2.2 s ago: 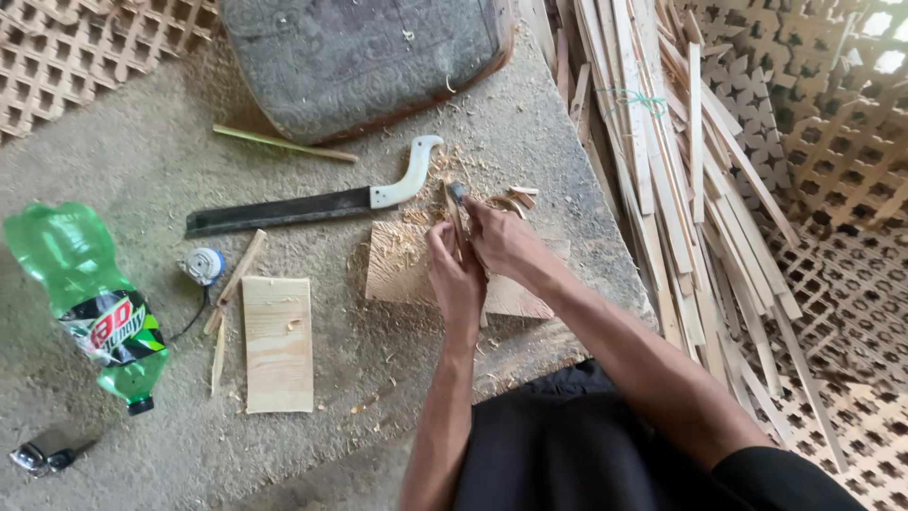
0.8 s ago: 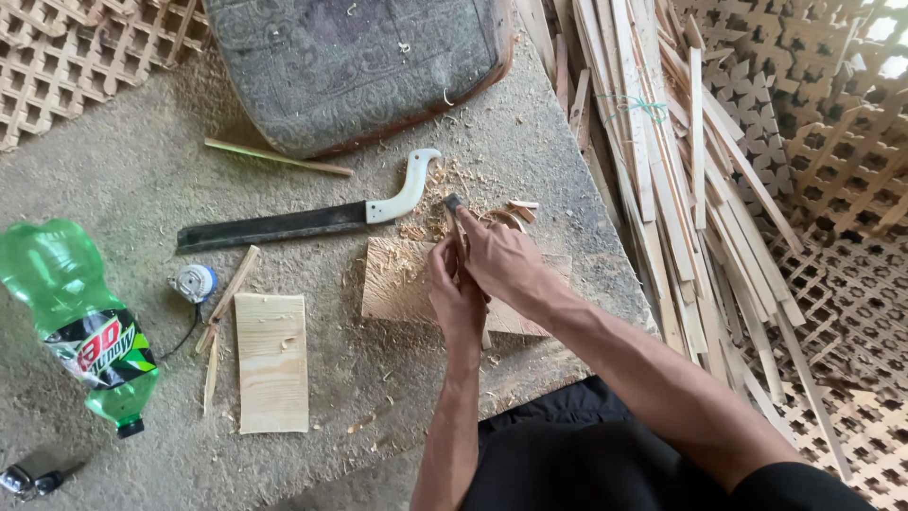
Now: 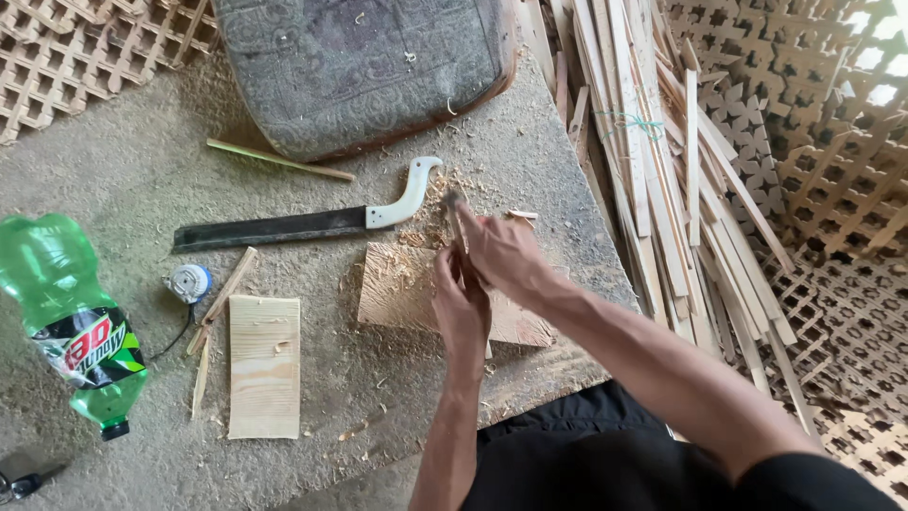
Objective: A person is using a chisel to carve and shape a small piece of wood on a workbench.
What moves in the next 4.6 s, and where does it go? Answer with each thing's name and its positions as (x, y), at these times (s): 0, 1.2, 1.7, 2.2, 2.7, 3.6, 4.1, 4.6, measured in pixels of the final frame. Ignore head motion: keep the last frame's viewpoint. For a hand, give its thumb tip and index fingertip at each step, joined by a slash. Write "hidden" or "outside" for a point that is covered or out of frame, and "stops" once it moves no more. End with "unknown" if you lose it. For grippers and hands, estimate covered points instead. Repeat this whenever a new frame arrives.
red-handled chisel: (485, 246) (536, 341) (508, 346) (523, 351) (511, 337) (504, 324) (507, 331) (501, 310)
thin tapered wooden stick: (467, 277) (434, 333) (446, 296) (461, 292) (467, 267) (458, 264) (462, 267) (471, 272)
left hand: (465, 268)/(458, 252) (428, 326)/(426, 298) (440, 288)/(431, 271) (461, 310)/(452, 279) (446, 279)/(453, 259) (471, 285)/(455, 274) (479, 297)/(460, 271) (478, 297)/(466, 277)
right hand: (474, 231)/(459, 207) (523, 320)/(501, 335) (494, 341)/(485, 293) (508, 352)/(509, 298) (496, 329)/(488, 291) (489, 324)/(479, 287) (488, 324)/(479, 291) (494, 309)/(483, 273)

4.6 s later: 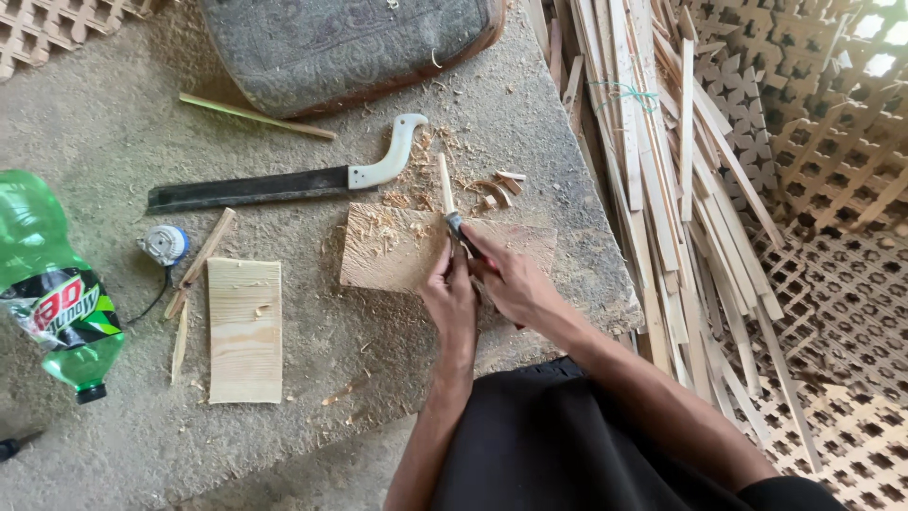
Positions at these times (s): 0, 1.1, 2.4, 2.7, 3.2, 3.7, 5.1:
red-handled chisel: (484, 267) (480, 270) (488, 270) (492, 292) (490, 286) (493, 282) (495, 259)
left hand: (461, 254)/(449, 235) (437, 251)/(453, 254) (456, 252)/(445, 237) (437, 243)/(450, 229) (454, 244)/(451, 231) (454, 236)/(441, 222) (461, 246)/(452, 236)
right hand: (477, 266)/(466, 230) (470, 265)/(459, 231) (478, 270)/(467, 230) (480, 292)/(466, 256) (475, 286)/(465, 248) (473, 276)/(466, 242) (484, 263)/(468, 225)

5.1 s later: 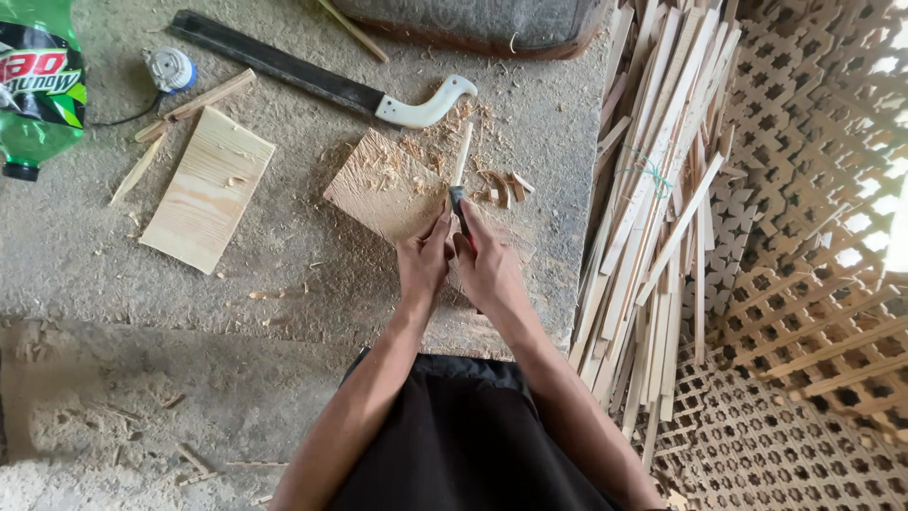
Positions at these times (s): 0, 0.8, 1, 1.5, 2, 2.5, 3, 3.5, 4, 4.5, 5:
red-handled chisel: (471, 246) (463, 261) (461, 256) (467, 262) (468, 248) (479, 271) (472, 263) (470, 256) (481, 264) (474, 263) (476, 257)
right hand: (460, 244)/(463, 204) (447, 258)/(453, 220) (446, 253)/(453, 216) (456, 258)/(458, 220) (457, 242)/(461, 206) (459, 265)/(460, 231) (462, 258)/(464, 221) (458, 253)/(462, 214) (464, 257)/(463, 225) (458, 257)/(460, 220) (460, 251)/(463, 213)

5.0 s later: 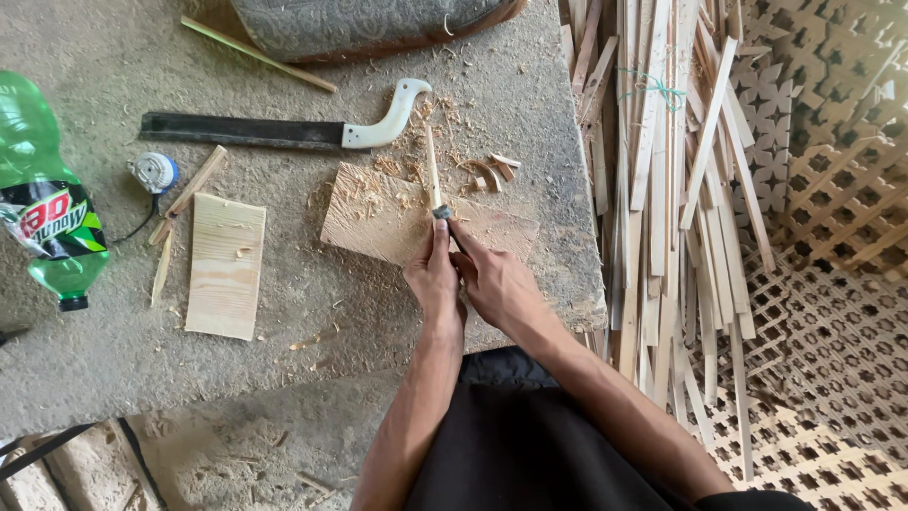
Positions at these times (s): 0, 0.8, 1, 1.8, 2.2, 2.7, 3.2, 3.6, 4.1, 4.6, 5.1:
red-handled chisel: (472, 263) (467, 267) (464, 263) (479, 276) (475, 269) (487, 282) (480, 276) (480, 268) (489, 275) (489, 282) (476, 277)
thin tapered wooden stick: (437, 203) (433, 209) (434, 213) (437, 213) (436, 210) (439, 217) (433, 217) stops
left hand: (441, 227)/(437, 220) (438, 231)/(455, 256) (439, 229)/(456, 261) (453, 233)/(459, 260) (447, 230)/(458, 259) (432, 228)/(449, 264) (449, 230)/(449, 264) (445, 223)/(448, 266) (424, 230)/(459, 268) (447, 243)/(452, 269) (438, 240)/(449, 273)
right hand: (454, 263)/(447, 223) (450, 267)/(443, 233) (451, 261)/(446, 223) (457, 272)/(454, 238) (458, 265)/(451, 229) (470, 276)/(457, 245) (462, 274)/(451, 238) (461, 264)/(451, 231) (472, 275)/(456, 243) (471, 288)/(457, 253) (457, 279)/(446, 241)

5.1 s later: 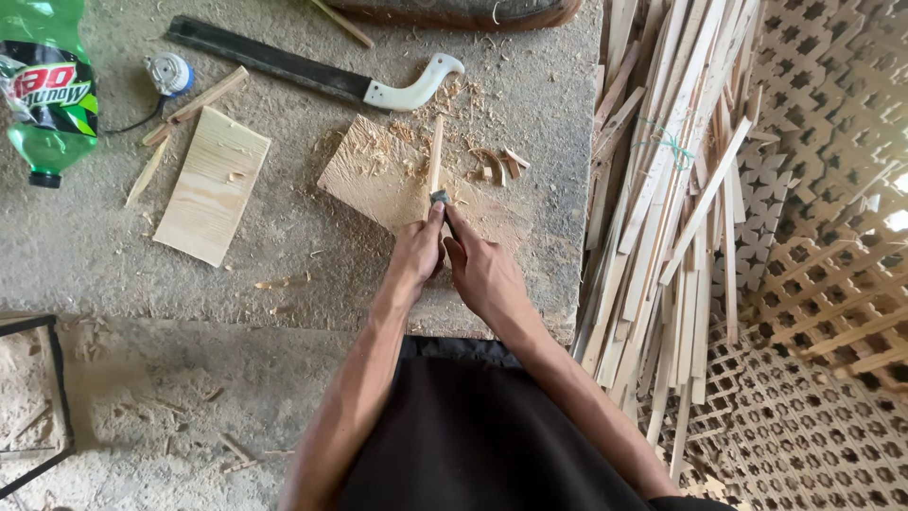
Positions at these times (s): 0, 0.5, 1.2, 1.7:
red-handled chisel: (464, 247) (457, 250) (440, 244) (447, 243)
left hand: (435, 209)/(437, 245) (431, 195)/(440, 230) (433, 208)/(444, 250) (414, 199)/(429, 247)
right hand: (445, 243)/(444, 205) (434, 248)/(435, 215) (418, 240)/(420, 204) (427, 240)/(433, 208)

